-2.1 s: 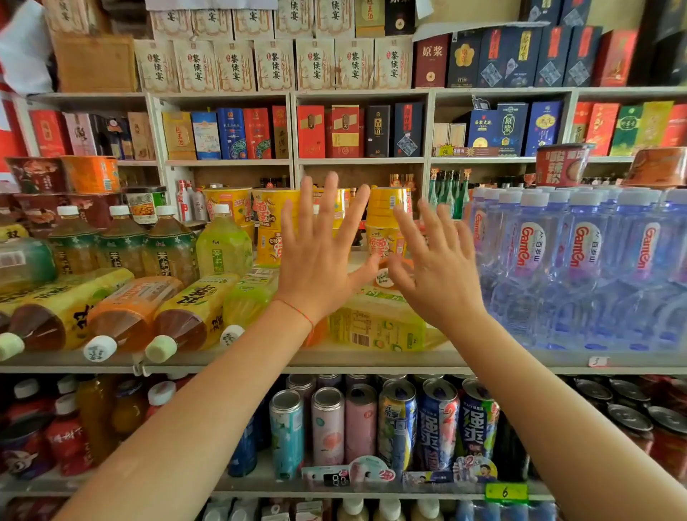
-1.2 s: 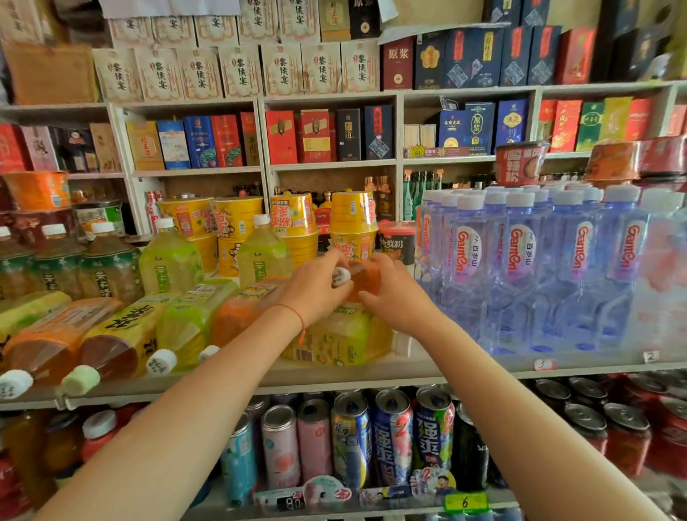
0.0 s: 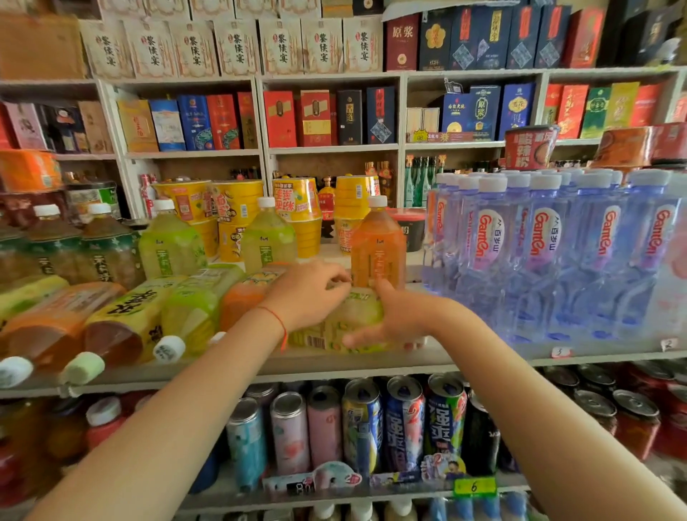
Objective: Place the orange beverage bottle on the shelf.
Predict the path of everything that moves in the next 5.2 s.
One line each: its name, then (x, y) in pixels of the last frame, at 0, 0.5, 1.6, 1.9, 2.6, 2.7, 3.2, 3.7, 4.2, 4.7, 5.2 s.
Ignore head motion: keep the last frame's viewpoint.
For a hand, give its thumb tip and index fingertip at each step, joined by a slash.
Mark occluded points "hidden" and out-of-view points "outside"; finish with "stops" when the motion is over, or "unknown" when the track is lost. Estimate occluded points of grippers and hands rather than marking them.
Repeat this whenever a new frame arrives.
light green tea bottle: (343, 322) (356, 275) (407, 274) stops
orange drink bottle: (249, 301) (249, 301) (260, 324) (269, 315) (278, 305) (280, 280) (317, 264) (319, 270) stops
light green tea bottle: (196, 308) (196, 308) (196, 308) (196, 308) (196, 308) (196, 308) (196, 308) (203, 307) (226, 279) (265, 264) (265, 264)
left hand: (351, 281)/(354, 279) (366, 308)/(330, 254) (261, 278)/(259, 260) (280, 299)/(275, 256) (251, 278)/(255, 273) (239, 264)/(259, 264) (282, 266)/(287, 264) (199, 325)/(180, 310) (183, 202)/(190, 199) (127, 280)/(139, 280) (101, 316)/(116, 307)
right hand: (341, 339)/(369, 290) (345, 246)/(369, 244) (267, 350)/(252, 266) (277, 352)/(260, 271) (285, 326)/(276, 269) (278, 309)/(296, 253) (303, 270)/(345, 232) (213, 339)/(204, 276) (181, 274)/(235, 222) (186, 278)/(178, 244) (117, 369)/(117, 296)

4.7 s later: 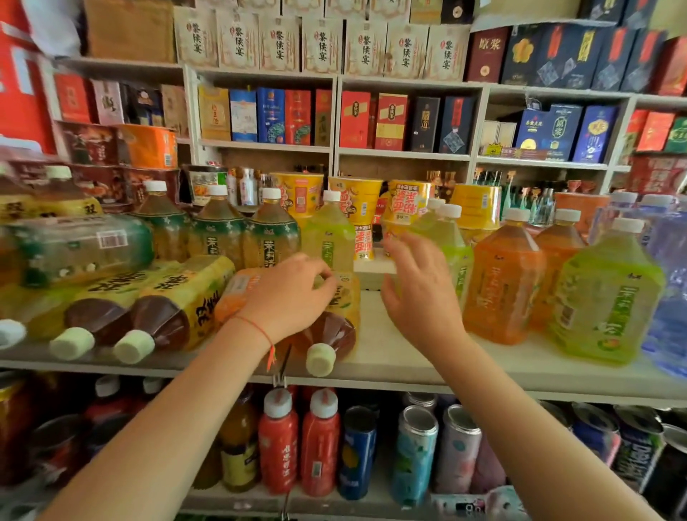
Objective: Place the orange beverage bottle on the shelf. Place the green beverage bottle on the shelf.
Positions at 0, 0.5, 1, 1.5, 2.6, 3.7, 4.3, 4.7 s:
yellow-label brown tea bottle: (331, 320) (337, 326) (338, 276) (361, 269) (368, 261) stops
orange drink bottle: (238, 295) (238, 295) (238, 295) (238, 295) (270, 281) (321, 264) stops
yellow-label brown tea bottle: (180, 304) (180, 304) (180, 304) (180, 304) (180, 304) (182, 325) (193, 266) (239, 262)
left hand: (338, 272)/(335, 273) (340, 308)/(325, 299) (354, 306)/(335, 244) (372, 233)/(369, 213) (227, 235)/(246, 237) (161, 234)/(178, 235) (154, 238)/(182, 235) (223, 262)/(229, 239)
right hand: (389, 276)/(386, 240) (328, 364)/(318, 286) (337, 305)/(339, 260) (371, 245)/(376, 204) (249, 293)/(263, 247) (216, 328)/(158, 290) (152, 279)/(194, 224) (210, 219)/(263, 204)

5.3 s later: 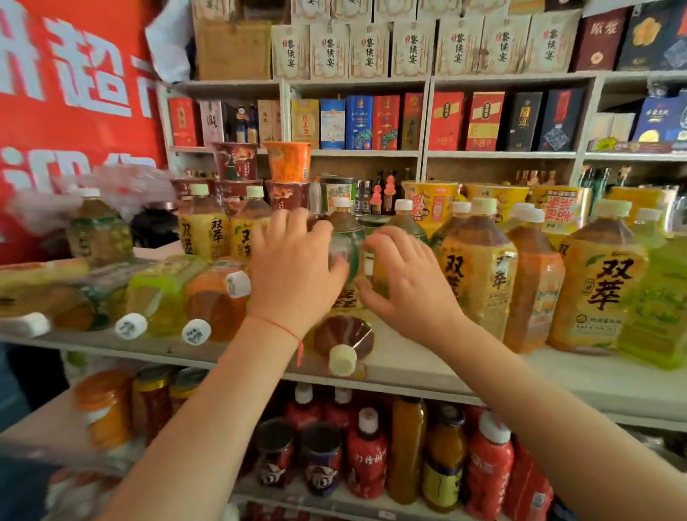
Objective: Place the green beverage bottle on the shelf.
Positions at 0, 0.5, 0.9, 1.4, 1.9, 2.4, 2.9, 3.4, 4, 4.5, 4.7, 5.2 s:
dark green-label jasmine tea bottle: (327, 258) (292, 269) (366, 258) (410, 284) (416, 279) stops
yellow-label brown tea bottle: (343, 328) (343, 328) (343, 328) (343, 328) (342, 326) (327, 287) (344, 266) (348, 261) stops
light green tea bottle: (273, 315) (273, 315) (273, 315) (273, 315) (273, 315) (273, 315) (273, 315) (271, 317) (274, 282) (283, 278) (285, 270) (285, 270)
orange drink bottle: (215, 301) (215, 301) (215, 301) (215, 301) (215, 301) (215, 301) (215, 301) (215, 301) (215, 301) (215, 301) (203, 307) (188, 278)
left hand: (343, 250)/(325, 234) (279, 280)/(278, 228) (357, 243)/(363, 223) (402, 235)/(407, 221) (348, 287)/(353, 283) (310, 265)/(330, 262) (328, 280)/(329, 251) (262, 270)/(269, 272) (239, 274)/(251, 289) (237, 275)/(244, 282) (205, 264)/(230, 266) (179, 261)/(205, 235)
right hand: (361, 279)/(368, 247) (300, 306)/(292, 238) (350, 287)/(383, 229) (403, 253)/(423, 224) (314, 334)/(333, 287) (295, 299)/(330, 260) (330, 214)/(354, 181) (237, 342)/(259, 286) (223, 241)/(271, 251) (254, 227)/(273, 200) (180, 296)/(203, 278) (159, 271)/(207, 248)

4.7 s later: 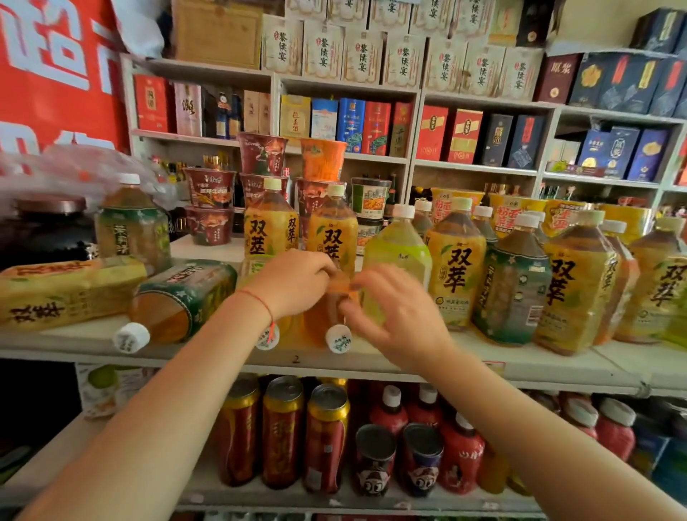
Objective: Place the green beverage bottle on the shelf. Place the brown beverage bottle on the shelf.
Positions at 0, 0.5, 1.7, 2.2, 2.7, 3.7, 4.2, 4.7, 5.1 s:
orange drink bottle: (331, 312) (328, 280) (324, 264) stops
light green tea bottle: (261, 295) (261, 295) (270, 288) (265, 267) (268, 255) stops
dark green-label jasmine tea bottle: (182, 301) (182, 301) (182, 301) (182, 301) (178, 308) (172, 256) (195, 254) (184, 250) (184, 250)
yellow-label brown tea bottle: (67, 292) (67, 292) (67, 292) (67, 292) (67, 292) (67, 292) (67, 292) (83, 301) (96, 257)
left hand: (326, 265)/(341, 268) (307, 263)/(332, 235) (273, 272)/(256, 252) (259, 208)/(270, 202) (189, 258)/(199, 247) (165, 253)/(157, 211) (194, 256)/(185, 216) (27, 238)/(68, 259) outside/(59, 230)
right hand: (341, 301)/(346, 280) (317, 273)/(337, 249) (254, 321)/(286, 262) (274, 221)/(278, 218) (213, 281)/(213, 262) (179, 258)/(219, 216) (205, 258)/(222, 217) (37, 328)/(63, 253) (8, 279)/(74, 235)

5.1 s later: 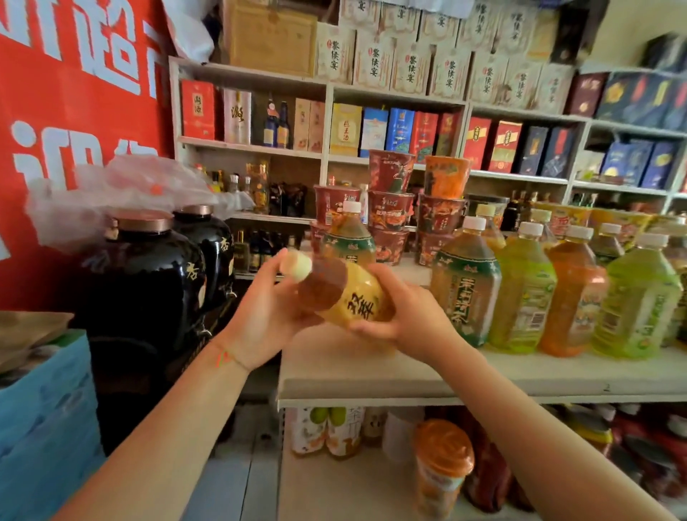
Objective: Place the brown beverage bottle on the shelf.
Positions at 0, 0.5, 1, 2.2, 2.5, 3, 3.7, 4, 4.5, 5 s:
light green tea bottle: (522, 290) (522, 290) (522, 290) (522, 290) (522, 290) (515, 295) (569, 310) (562, 311) (573, 308) (584, 300)
dark green-label jasmine tea bottle: (466, 285) (466, 285) (466, 285) (466, 285) (466, 285) (466, 285) (498, 290) (527, 282) (533, 281) (529, 271)
yellow-label brown tea bottle: (341, 290) (367, 289) (340, 279) (329, 267) (339, 264) stops
dark green-label jasmine tea bottle: (349, 236) (349, 236) hidden (402, 268) (411, 261) (411, 261) (411, 261) (411, 261) (411, 261) (422, 269)
left hand: (288, 251)/(334, 266) (372, 282)/(358, 247) (364, 287)/(311, 227) (355, 274)/(311, 222) (355, 269)/(320, 221) (454, 247)/(433, 211) (515, 284)/(471, 242) (534, 281)/(495, 241) (537, 271)/(498, 244) (436, 264)/(434, 226)
right hand: (342, 324)/(358, 272) (368, 285)/(385, 259) (353, 288)/(355, 282) (388, 270)/(391, 229) (408, 258)/(407, 217) (507, 245)/(528, 233) (565, 242)/(551, 253) (543, 279)/(574, 238) (573, 276)/(610, 237) (485, 280)/(481, 269)

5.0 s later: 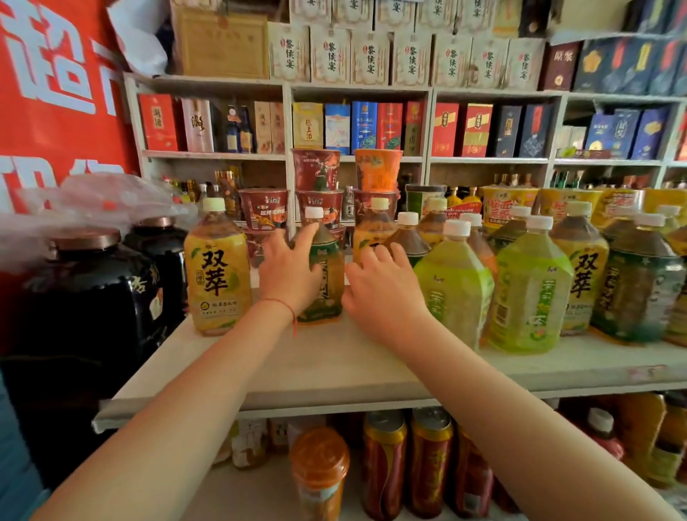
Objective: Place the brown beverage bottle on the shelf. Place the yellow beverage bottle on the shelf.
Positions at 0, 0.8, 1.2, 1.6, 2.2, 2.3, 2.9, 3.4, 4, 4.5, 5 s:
light green tea bottle: (453, 290) (453, 290) (453, 290) (453, 290) (453, 290) (453, 290) (453, 290) (453, 290) (440, 305) (490, 305) (493, 306)
dark green-label jasmine tea bottle: (408, 245) (408, 245) (408, 245) (408, 245) (408, 245) (408, 245) (408, 245) (408, 245) (400, 269) (407, 278) (388, 286)
dark green-label jasmine tea bottle: (320, 269) (315, 266) (305, 264) (303, 266) (307, 258) (307, 256) (311, 248) (356, 267) (369, 240) (369, 240) hidden
yellow-label brown tea bottle: (374, 231) (366, 261) (348, 263) (335, 272) (284, 288) (263, 290) (200, 291) stops
left hand: (317, 263)/(313, 224) (294, 275)/(323, 222) (290, 279)/(314, 222) (282, 282)/(318, 226) (302, 296)/(266, 241) (288, 289)/(240, 236) (260, 272)/(267, 244) (318, 300)/(305, 270) (397, 285)/(392, 257) (434, 283)/(393, 233) (412, 294)/(365, 240)
right hand: (345, 279)/(352, 266) (348, 226)/(362, 217) (333, 219)/(338, 221) (324, 229)/(327, 200) (269, 206)/(282, 195) (245, 205)/(264, 199) (278, 255)/(286, 232) (341, 258)/(348, 238) (431, 234)/(460, 234) (487, 229)/(482, 227) (482, 234)/(479, 251)

